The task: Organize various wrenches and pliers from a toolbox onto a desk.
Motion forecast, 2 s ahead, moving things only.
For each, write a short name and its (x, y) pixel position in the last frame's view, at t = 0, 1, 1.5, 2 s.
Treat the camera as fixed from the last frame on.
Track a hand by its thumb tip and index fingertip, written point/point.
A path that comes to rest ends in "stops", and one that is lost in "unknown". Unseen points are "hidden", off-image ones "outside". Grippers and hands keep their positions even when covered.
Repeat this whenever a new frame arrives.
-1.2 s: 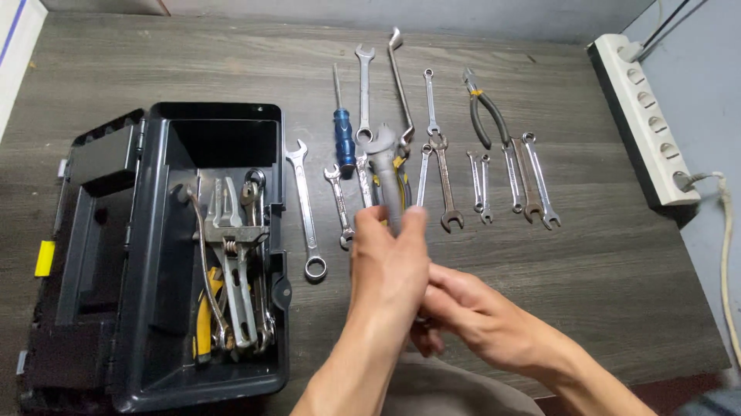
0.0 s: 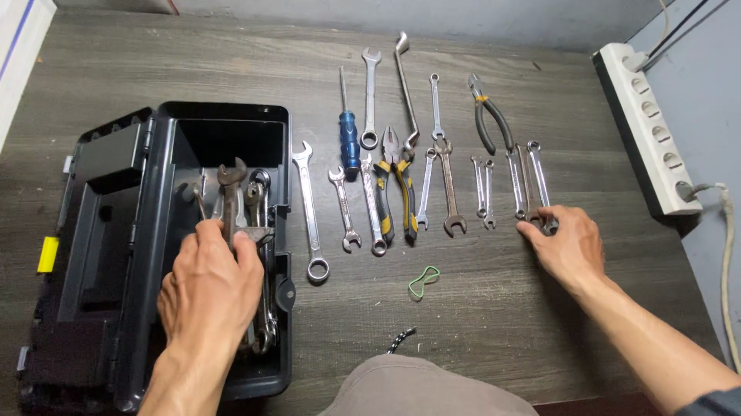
large dark combination wrench: (230, 237) (212, 242) stops
brownish open-end wrench: (528, 185) (463, 213) (290, 154) (246, 199)
left hand: (239, 236)/(219, 239) (432, 183)/(424, 197) (296, 158)/(308, 169) (251, 206)/(244, 211)
right hand: (521, 227)/(543, 213) (484, 264)/(441, 248) (529, 225)/(533, 214) (541, 226)/(556, 215)

